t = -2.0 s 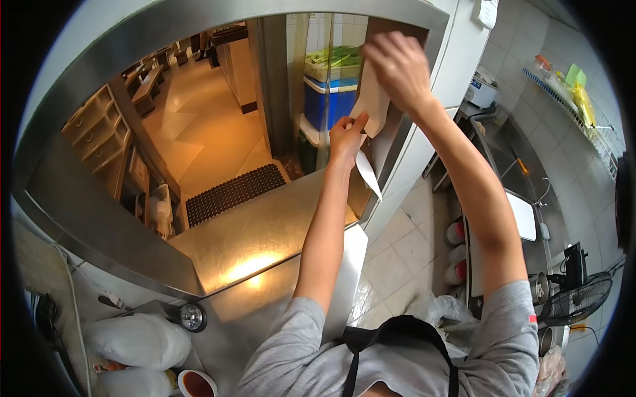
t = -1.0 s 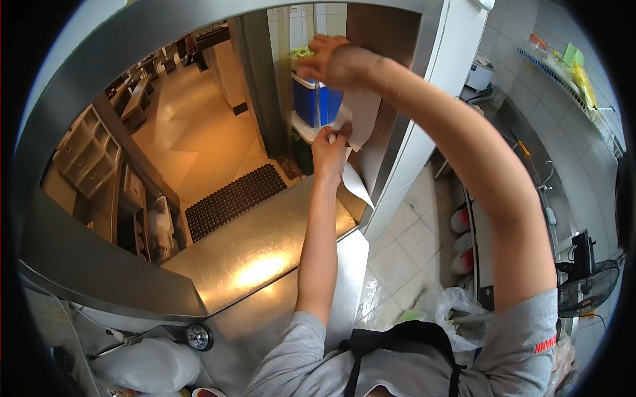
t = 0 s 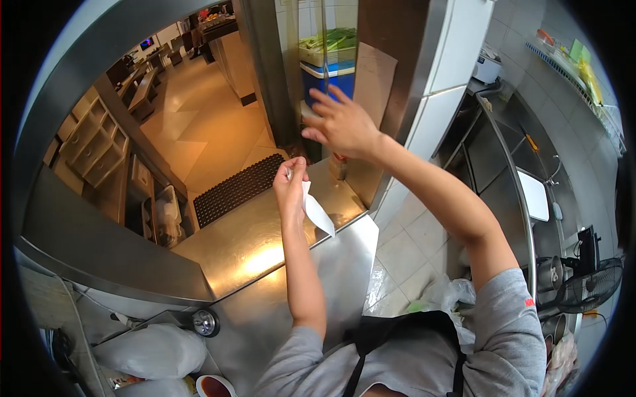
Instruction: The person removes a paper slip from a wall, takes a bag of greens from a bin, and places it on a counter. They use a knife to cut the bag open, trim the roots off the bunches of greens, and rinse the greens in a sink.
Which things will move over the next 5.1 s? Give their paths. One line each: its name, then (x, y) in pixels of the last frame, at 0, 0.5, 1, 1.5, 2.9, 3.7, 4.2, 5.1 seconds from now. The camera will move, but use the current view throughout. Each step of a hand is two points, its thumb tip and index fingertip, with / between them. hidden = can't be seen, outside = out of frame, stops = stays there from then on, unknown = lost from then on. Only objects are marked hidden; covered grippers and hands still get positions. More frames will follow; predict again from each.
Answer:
white paper slip: (317, 212) (385, 219) (450, 324) hidden hidden hidden hidden hidden
left hand: (302, 157)/(302, 161) (363, 195)/(364, 189) (432, 306)/(424, 297) (381, 347)/(361, 343) outside/(355, 395) outside outside outside
right hand: (308, 135)/(311, 121) (403, 221)/(383, 212) (457, 318)/(451, 321) (476, 315)/(476, 315) (460, 312)/(460, 312) outside outside (129, 395)/outside

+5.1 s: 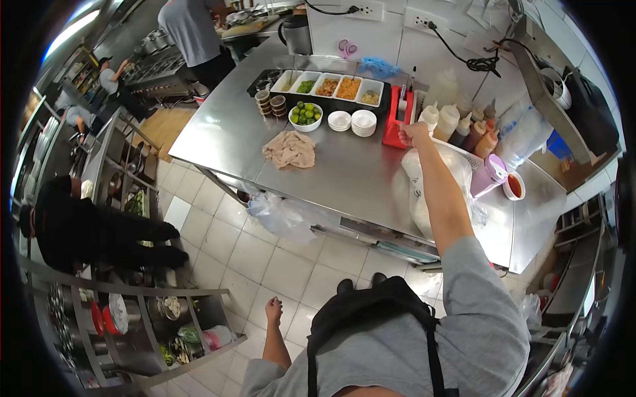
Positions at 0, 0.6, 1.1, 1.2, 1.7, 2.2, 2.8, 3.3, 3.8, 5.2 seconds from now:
left hand: (276, 297)/(278, 297) (304, 313)/(307, 314) (385, 284)/(387, 281) (444, 274)/(446, 269) (564, 274)/(562, 277) (590, 193)/(588, 194) (589, 151)/(587, 153) (582, 164)/(582, 164) (586, 156)/(585, 158) (585, 149)/(583, 150)
right hand: (398, 124)/(398, 129) (404, 124)/(407, 125) (467, 180)/(465, 182) (498, 228)/(495, 227) (567, 279)/(568, 274) (561, 288)/(564, 291) (529, 314)/(527, 317) (597, 162)/(599, 154) (591, 169)/(593, 160) (590, 170)/(590, 168)

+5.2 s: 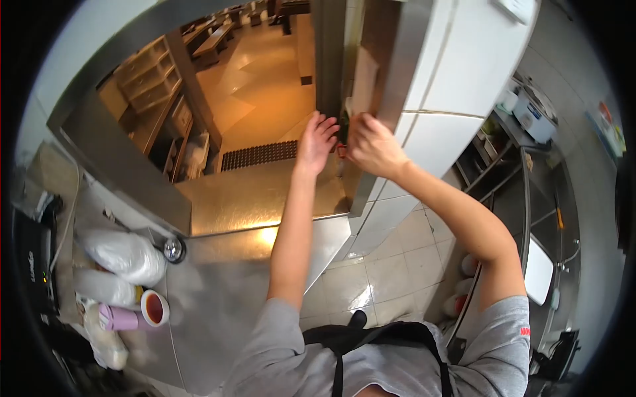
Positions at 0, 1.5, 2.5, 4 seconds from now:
left hand: (315, 114)/(324, 117) (334, 125)/(341, 123) (338, 127)/(344, 124) (337, 123)/(335, 128)
right hand: (357, 150)/(362, 141) (344, 116)/(347, 115) (342, 126)/(346, 115) (344, 107)/(346, 102)

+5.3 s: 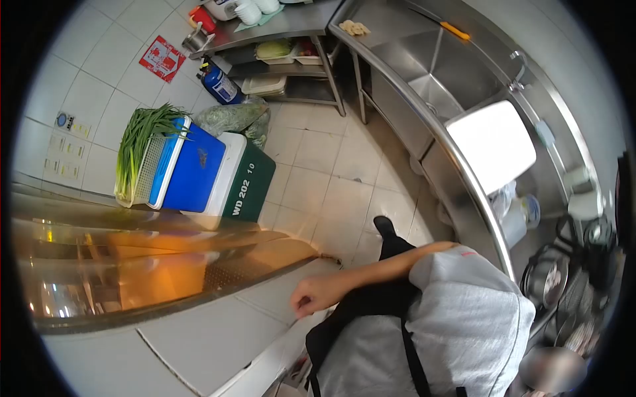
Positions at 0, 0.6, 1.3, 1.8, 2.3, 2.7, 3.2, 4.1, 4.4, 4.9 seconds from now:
crumpled tan rag: (354, 28) (354, 28) (326, 6) (284, 15) stops
large clear plastic bag of leafy greens: (231, 118) (231, 118) (231, 118) (231, 118) (222, 121) (222, 116) (228, 92) (321, 75) (323, 49) outside
left hand: (290, 268)/(291, 266) (324, 266)/(326, 268) (256, 140)/(259, 143) (234, 123)/(235, 129) (204, 124)/(207, 135) (200, 124)/(205, 130) (209, 84)/(212, 88) (265, 33)/(285, 31) outside outside
right hand: (300, 319)/(304, 316) (309, 100)/(304, 101) outside (284, 19)/(290, 17) (276, 17)/(281, 10) (281, 20)/(286, 14) (276, 20)/(282, 16) (316, 167)/(328, 178) (307, 167)/(336, 177) (394, 6)/(408, 5)

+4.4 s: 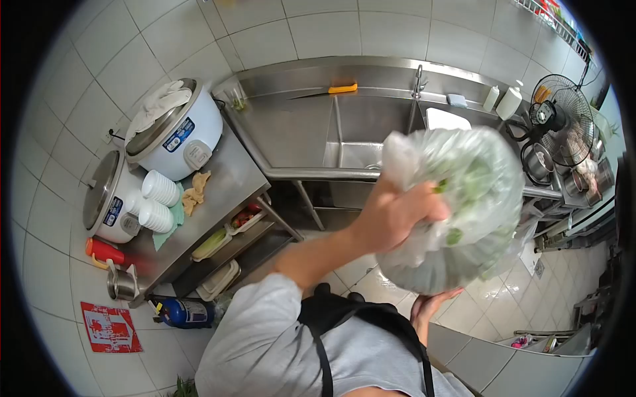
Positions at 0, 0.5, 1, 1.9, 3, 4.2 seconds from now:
large clear plastic bag of leafy greens: (452, 208) (304, 65) (311, 99) (266, 176) (272, 151) (265, 158)
left hand: (430, 182)/(425, 165) outside (297, 84)/(304, 76) (193, 183)/(187, 192) (269, 125)/(268, 120) (282, 122)/(281, 115)
right hand: (459, 293)/(457, 277) (378, 111)/(383, 101) (346, 157)/(358, 140) (320, 100)/(319, 101) (303, 97)/(298, 95) (289, 110)/(290, 110)

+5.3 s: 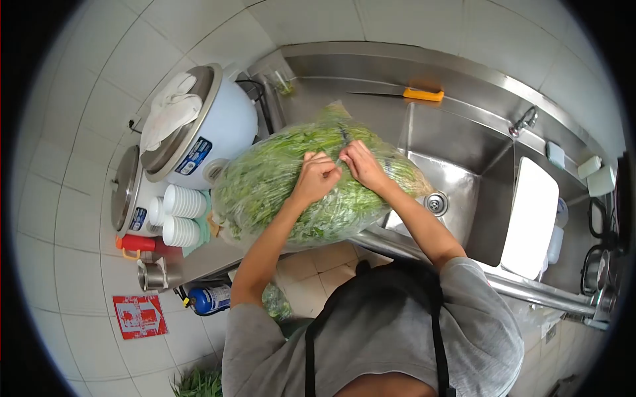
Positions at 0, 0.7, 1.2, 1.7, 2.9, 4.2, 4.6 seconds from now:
large clear plastic bag of leafy greens: (313, 184) (316, 182) (312, 183) (305, 186) (325, 165) (318, 180) (318, 177)
knife with an orange handle: (407, 93) (407, 93) (407, 93) (407, 93) (406, 94) (379, 114) (355, 84)
left hand: (339, 170)/(328, 175) (347, 171)/(333, 182) (336, 159)/(327, 172) (325, 183)/(310, 192) (329, 141)/(329, 130) (352, 162)/(340, 158) (334, 155)/(321, 126)
right hand: (342, 159)/(345, 155) (348, 159)/(356, 156) (333, 165)/(332, 158) (353, 128)/(354, 125) (426, 97)/(421, 87) (381, 144)/(391, 128) (368, 109)/(371, 98)

